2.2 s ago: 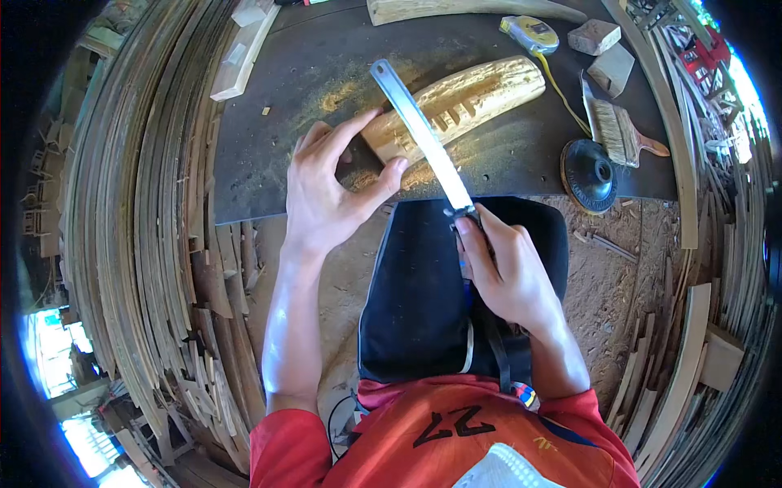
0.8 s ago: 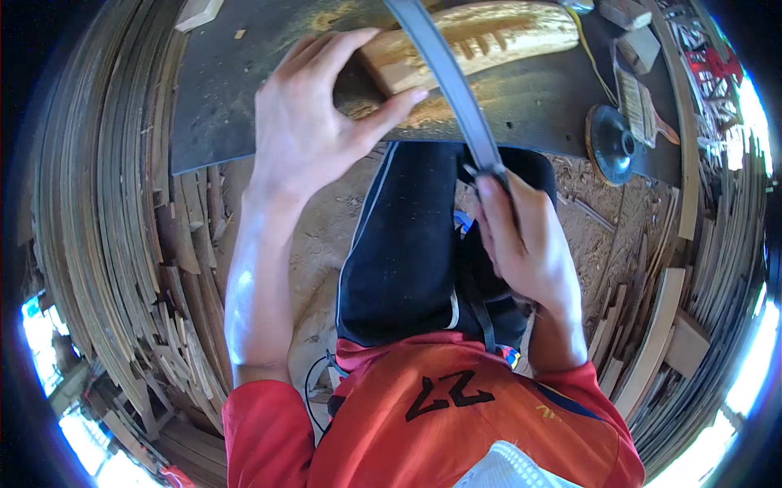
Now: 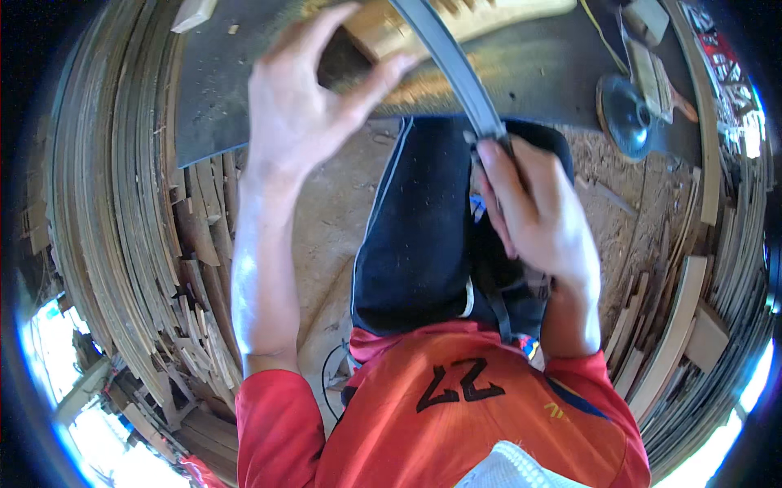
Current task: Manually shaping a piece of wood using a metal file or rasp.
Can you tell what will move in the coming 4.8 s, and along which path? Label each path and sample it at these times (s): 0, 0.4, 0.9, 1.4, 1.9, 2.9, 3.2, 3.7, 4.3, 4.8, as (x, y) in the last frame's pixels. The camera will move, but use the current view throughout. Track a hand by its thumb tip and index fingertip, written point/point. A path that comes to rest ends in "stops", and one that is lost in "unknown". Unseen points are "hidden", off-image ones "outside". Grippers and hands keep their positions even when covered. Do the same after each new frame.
flat metal file with black handle: (459, 76) (436, 65) (444, 69) (439, 49) (440, 70) (440, 79) (437, 69) (459, 91) (446, 74) (452, 68)
notched light wood piece: (462, 12) (446, 20) (462, 18) (461, 6) (469, 10) (463, 5) outside (466, 2) (467, 7) (480, 13)
left hand: (382, 66)/(341, 14) (389, 73)/(351, 19) (391, 69)/(354, 20) (399, 61)/(359, 7) (399, 77)/(355, 21) (393, 72)/(348, 22) (399, 66)/(352, 19) (401, 69)/(353, 18) (402, 66)/(356, 14) (405, 69)/(366, 7)
right hand: (479, 155)/(478, 175) (454, 136)/(461, 148) (468, 141)/(473, 173) (460, 123)/(470, 155) (470, 148)/(475, 176) (472, 159)/(478, 178) (471, 156)/(477, 170) (481, 176)/(486, 189) (467, 150)/(472, 165) (473, 156)/(481, 171)

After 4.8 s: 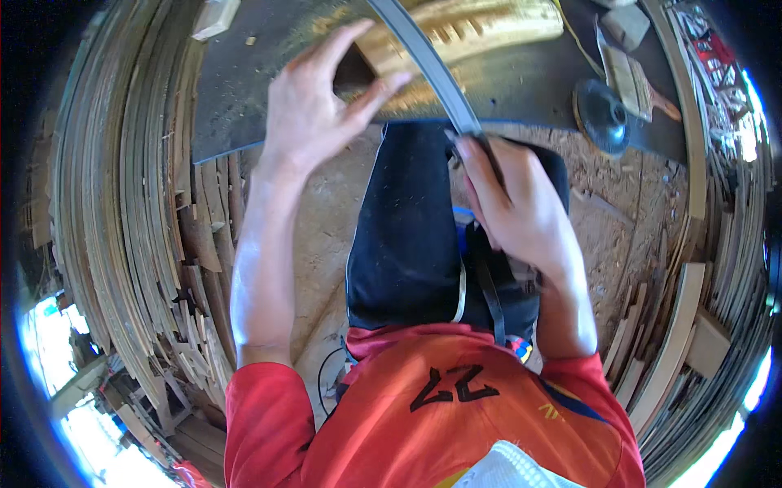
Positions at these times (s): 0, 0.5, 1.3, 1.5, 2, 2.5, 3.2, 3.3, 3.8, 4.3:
flat metal file with black handle: (440, 78) (432, 78) (442, 107) (425, 67) (438, 98) (418, 58) (419, 71) (445, 107) (426, 77) (429, 90)
right hand: (459, 154)/(467, 169) (444, 148)/(453, 167) (462, 182)/(463, 203) (443, 139)/(446, 156) (458, 173)/(462, 194) (439, 138)/(441, 161) (440, 160)/(445, 177) (458, 182)/(462, 200) (441, 157)/(442, 171) (445, 166)/(447, 186)

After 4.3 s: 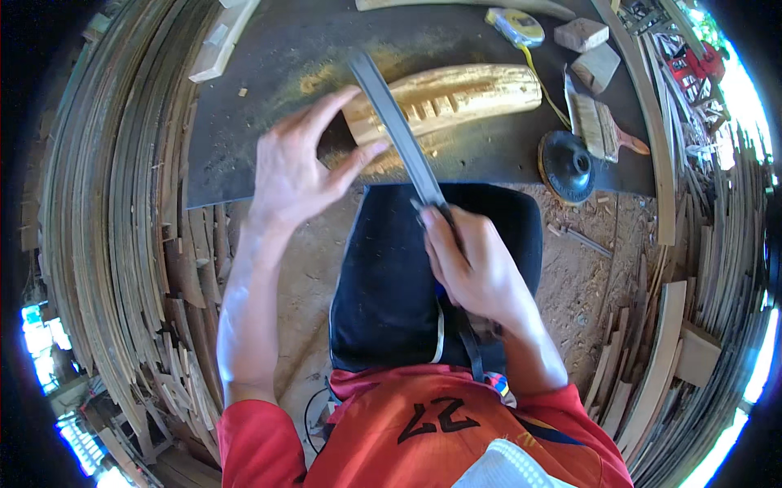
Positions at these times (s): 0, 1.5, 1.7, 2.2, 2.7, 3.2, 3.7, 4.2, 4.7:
flat metal file with black handle: (409, 152) (420, 155) (409, 155) (406, 146) (403, 133) (402, 126) (420, 158) (401, 132) (502, 191)
right hand: (422, 224)/(424, 241) (436, 227)/(435, 245) (424, 218)/(428, 248) (427, 222)/(430, 229) (416, 198)/(421, 213) (417, 193)/(427, 210) (430, 215)/(440, 231) (423, 202)/(433, 215) (506, 254)/(503, 271)

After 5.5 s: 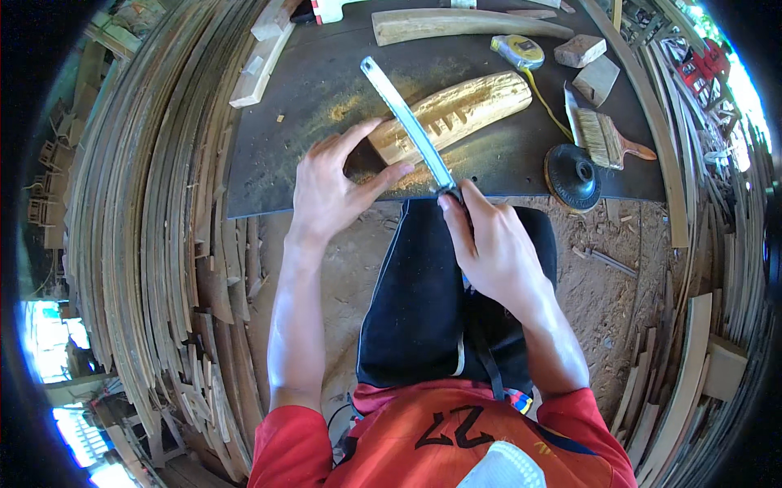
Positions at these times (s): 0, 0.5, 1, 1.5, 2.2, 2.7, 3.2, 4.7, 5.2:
flat metal file with black handle: (423, 144) (430, 153) (430, 157) (428, 156) (430, 165) (415, 146) (432, 168) (433, 168) (426, 149)
notched light wood piece: (452, 115) (452, 117) (451, 116) (453, 117) (450, 120) (448, 125) (454, 125) (456, 124) (437, 127)
left hand: (405, 170)/(377, 124) (412, 172)/(380, 126) (411, 170)/(378, 127) (407, 164)/(379, 127) (400, 161)/(377, 124) (402, 161)/(381, 122) (400, 161)/(379, 125) (394, 154)/(368, 119) (399, 149)/(374, 112)
right hand: (442, 207)/(462, 215) (450, 222)/(461, 222) (452, 217)/(463, 223) (445, 213)/(457, 223) (439, 216)/(447, 226) (430, 206)/(439, 219) (442, 220)/(444, 236) (436, 213)/(447, 229) (433, 203)/(444, 221)

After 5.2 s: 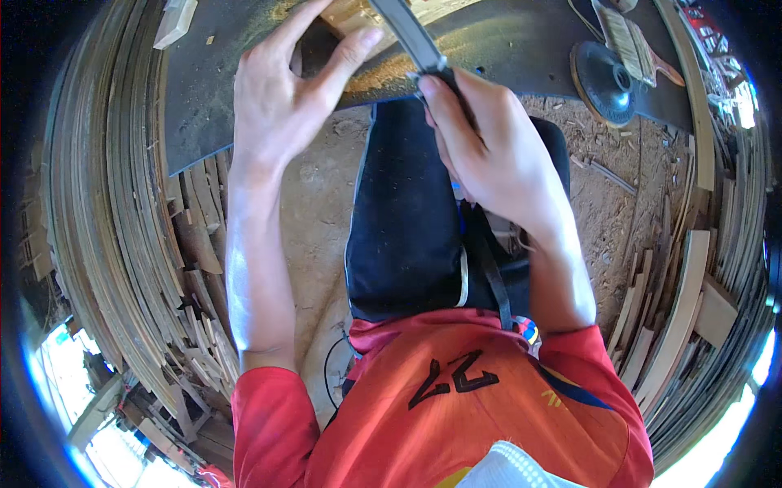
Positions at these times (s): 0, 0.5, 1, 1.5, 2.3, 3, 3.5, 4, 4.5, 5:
flat metal file with black handle: (412, 34) (402, 37) (394, 65) (415, 49) (417, 44) (414, 43) (411, 31) (418, 49) (423, 54) (408, 35)
notched light wood piece: (425, 7) (444, 1) outside outside (458, 0) (458, 2) outside outside (463, 3) (470, 9)
left hand: (373, 36)/outside (378, 47)/(341, 10) (370, 51)/(333, 16) (393, 54)/(344, 2) (402, 61)/(352, 10) (403, 65)/(351, 13) (395, 55)/(347, 9) (393, 62)/(347, 11) (394, 60)/(350, 8) (402, 69)/(353, 16)
right hand: (426, 104)/(443, 127) (422, 109)/(431, 124) (437, 131)/(447, 143) (448, 110)/(454, 122) (450, 111)/(454, 122) (446, 118)/(451, 130) (450, 109)/(461, 125) (449, 123)/(468, 141) (445, 121)/(460, 137) (433, 112)/(443, 124)

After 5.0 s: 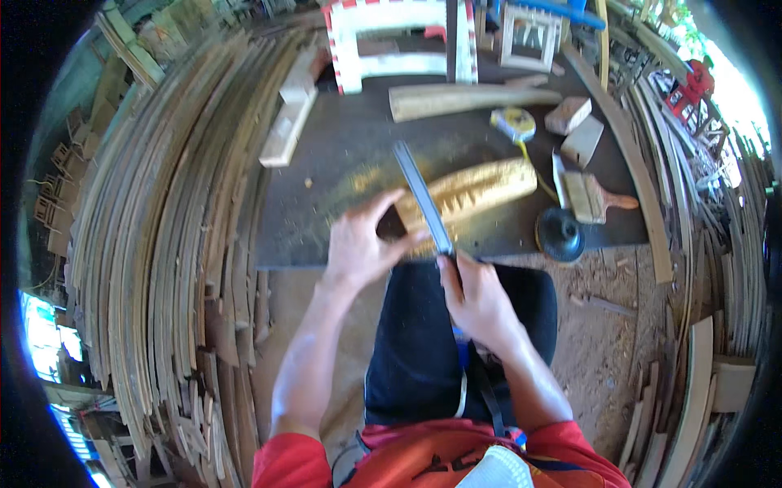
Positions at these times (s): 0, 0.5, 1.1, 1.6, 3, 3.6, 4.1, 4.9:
flat metal file with black handle: (431, 213) (438, 220) (443, 231) (425, 210) (431, 212) (439, 217) (434, 242) (466, 221)
right hand: (443, 265)/(449, 272) (449, 264)/(459, 277) (453, 272)/(458, 285) (443, 264)/(452, 273) (441, 260)/(448, 273) (450, 270)/(452, 282) (446, 289)/(448, 300) (470, 276)/(471, 288)

